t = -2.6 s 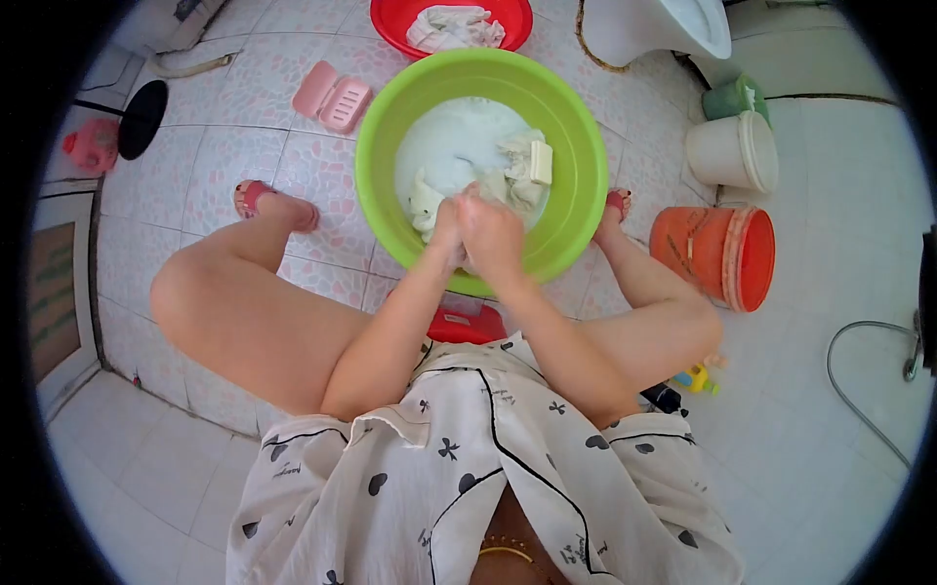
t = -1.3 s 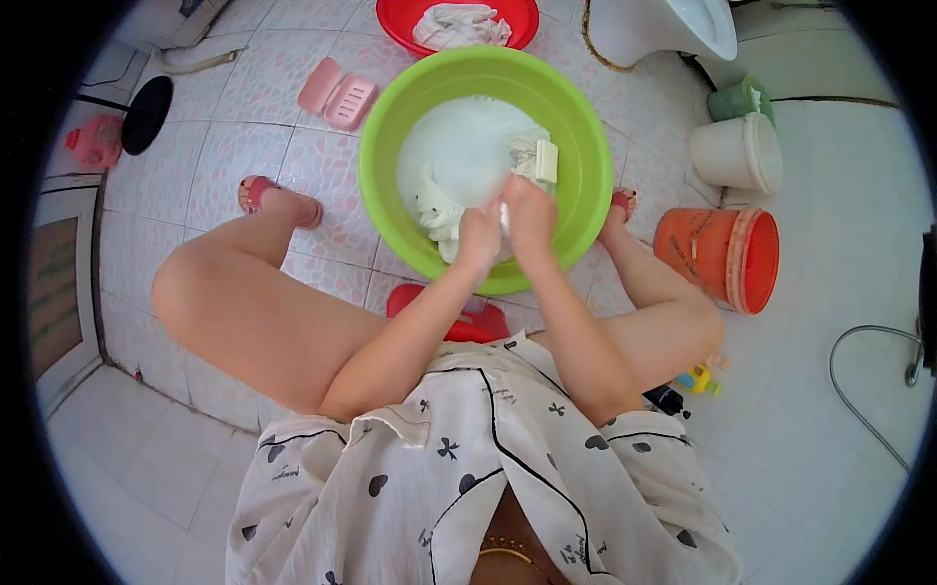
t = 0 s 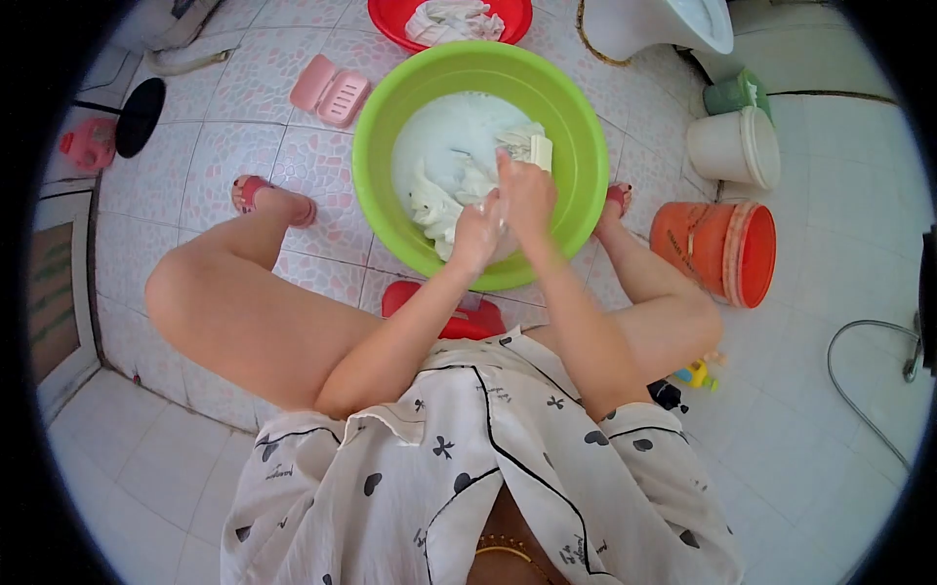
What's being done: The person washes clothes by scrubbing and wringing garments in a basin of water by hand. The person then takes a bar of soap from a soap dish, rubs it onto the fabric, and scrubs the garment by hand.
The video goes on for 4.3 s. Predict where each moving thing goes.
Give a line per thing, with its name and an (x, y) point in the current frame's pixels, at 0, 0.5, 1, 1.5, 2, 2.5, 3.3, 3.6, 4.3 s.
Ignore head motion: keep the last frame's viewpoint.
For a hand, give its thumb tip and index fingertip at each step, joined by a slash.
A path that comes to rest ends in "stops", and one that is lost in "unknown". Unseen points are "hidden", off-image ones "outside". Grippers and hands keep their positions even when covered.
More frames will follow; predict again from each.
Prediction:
wet white garment: (468, 215) (488, 204) (484, 203) (477, 200) (473, 195) (480, 207) (470, 212) (463, 204) (464, 199)
left hand: (501, 195)/(501, 207) (469, 149)/(471, 178) (458, 143)/(457, 174) (450, 143)/(451, 159) (442, 158)/(453, 169) (477, 171)/(491, 175) (460, 166)/(474, 180) (457, 168)/(469, 184) (459, 168)/(465, 183)
right hand: (497, 159)/(506, 181) (535, 164)/(524, 179) (532, 196)/(520, 181) (494, 213)/(490, 186) (486, 186)/(489, 152) (490, 164)/(498, 172) (477, 184)/(477, 193) (441, 221)/(451, 221) (441, 221)/(447, 219)

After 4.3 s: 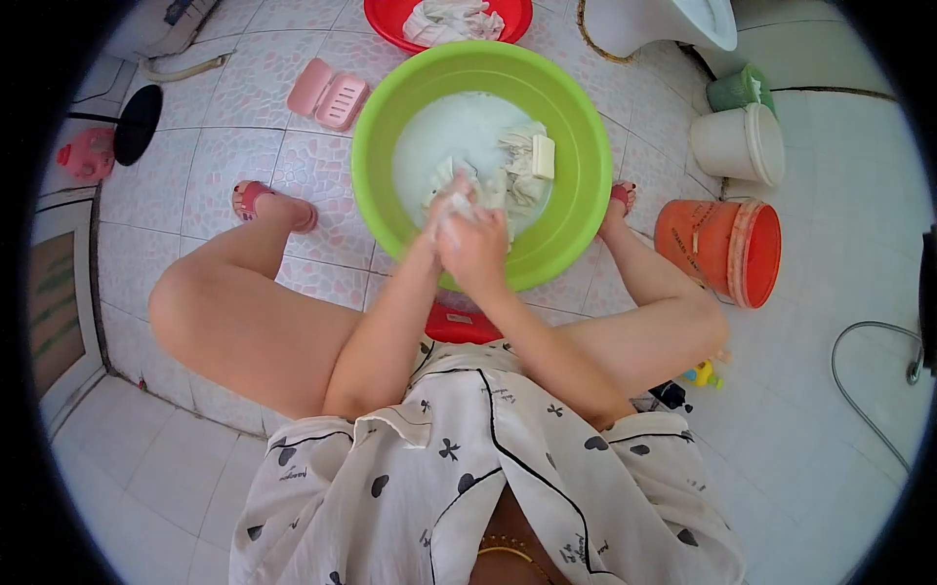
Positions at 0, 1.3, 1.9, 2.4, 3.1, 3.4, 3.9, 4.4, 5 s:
wet white garment: (466, 205) (500, 198) (475, 207) (502, 206) (463, 204) (464, 209) (461, 215) (456, 204) (462, 215)
left hand: (460, 172)/(467, 187) (491, 227)/(474, 193) (454, 180)/(464, 161) (462, 217)/(450, 209) (450, 182)/(472, 185) (451, 169)/(481, 171) (461, 185)/(479, 189) (437, 167)/(450, 185) (453, 166)/(479, 164)
right hand: (443, 228)/(449, 226) (547, 166)/(537, 150) (512, 242)/(505, 217) (568, 177)/(545, 158) (441, 199)/(454, 194) (465, 173)/(480, 161) (460, 175)/(474, 188) (434, 227)/(446, 219) (467, 170)/(481, 165)

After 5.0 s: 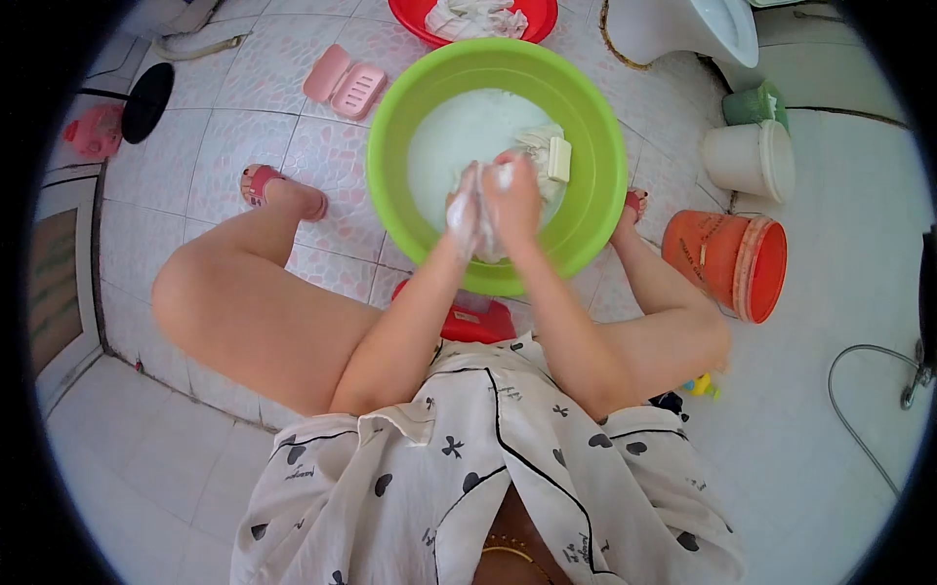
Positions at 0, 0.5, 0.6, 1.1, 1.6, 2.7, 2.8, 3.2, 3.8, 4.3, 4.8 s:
wet white garment: (480, 214) (502, 218) (498, 215) (483, 214) (475, 201) (494, 225) (505, 225) (466, 210) (504, 194) (519, 189) (519, 184)
left hand: (474, 164)/(499, 163) (505, 179)/(528, 181) (494, 172)/(517, 173) (483, 173)/(502, 178) (452, 158)/(471, 163) (495, 182)/(515, 188) (503, 183)/(524, 190) (445, 159)/(452, 170) (450, 143)/(444, 135) (489, 220)/(468, 145) (463, 178)/(465, 179)
right hand: (489, 170)/(503, 165) (525, 150)/(529, 158) (517, 155)/(520, 158) (494, 174)/(507, 172) (462, 222)/(476, 217) (503, 158)/(511, 166) (525, 142)/(529, 151) (446, 237)/(460, 227) (558, 145)/(542, 144) (581, 178)/(543, 129) (596, 171)/(582, 133)

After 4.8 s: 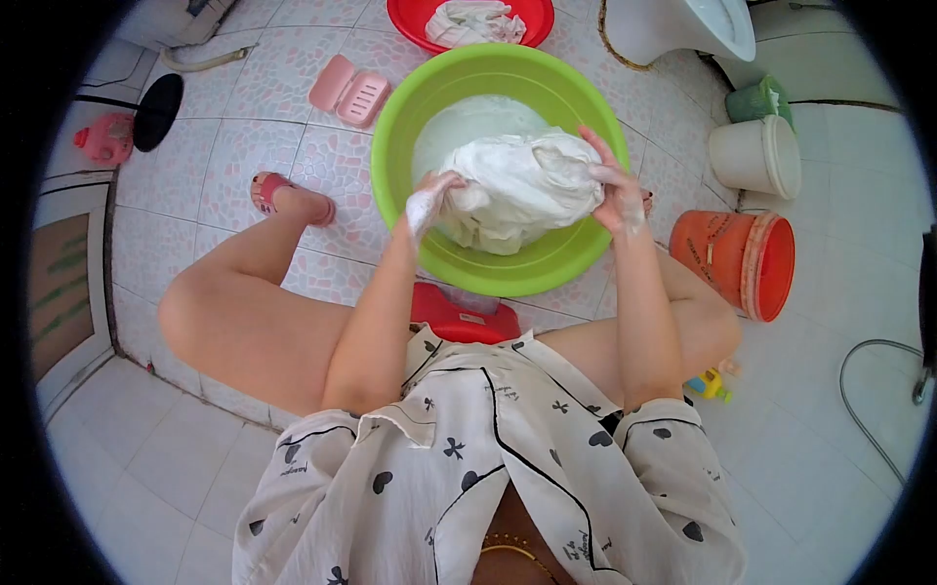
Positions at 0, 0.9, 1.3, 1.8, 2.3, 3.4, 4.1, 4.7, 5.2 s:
wet white garment: (515, 187) (496, 181) (467, 195) (469, 199) (489, 187) (476, 208) (483, 170) (468, 196) (482, 200)
left hand: (461, 183)/(464, 184) (428, 154)/(454, 154) (448, 175)/(477, 172) (452, 167)/(476, 174) (466, 153)/(459, 146) (449, 175)/(447, 173) (469, 171)/(477, 138) (453, 160)/(471, 174) (464, 164)/(496, 171)
right hand: (590, 171)/(577, 134) (550, 166)/(542, 139) (424, 226)/(438, 215) (449, 223)/(454, 217) (525, 144)/(525, 137) (475, 155)/(485, 140) (525, 161)/(512, 159) (436, 233)/(442, 196) (479, 198)/(487, 184)

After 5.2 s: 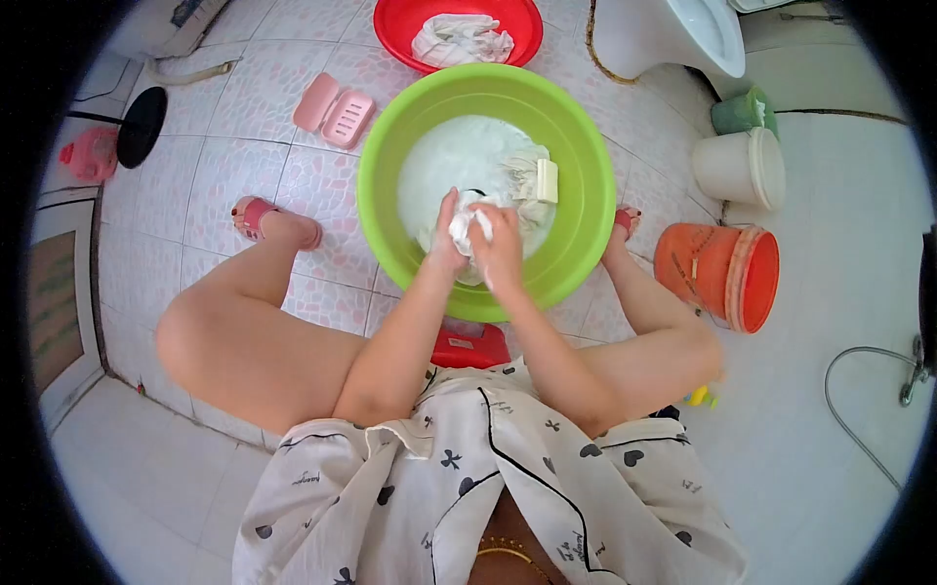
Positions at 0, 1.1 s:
left hand: (452, 191)/(485, 198) (477, 209)/(496, 210)
right hand: (468, 229)/(476, 213) (504, 189)/(509, 202)

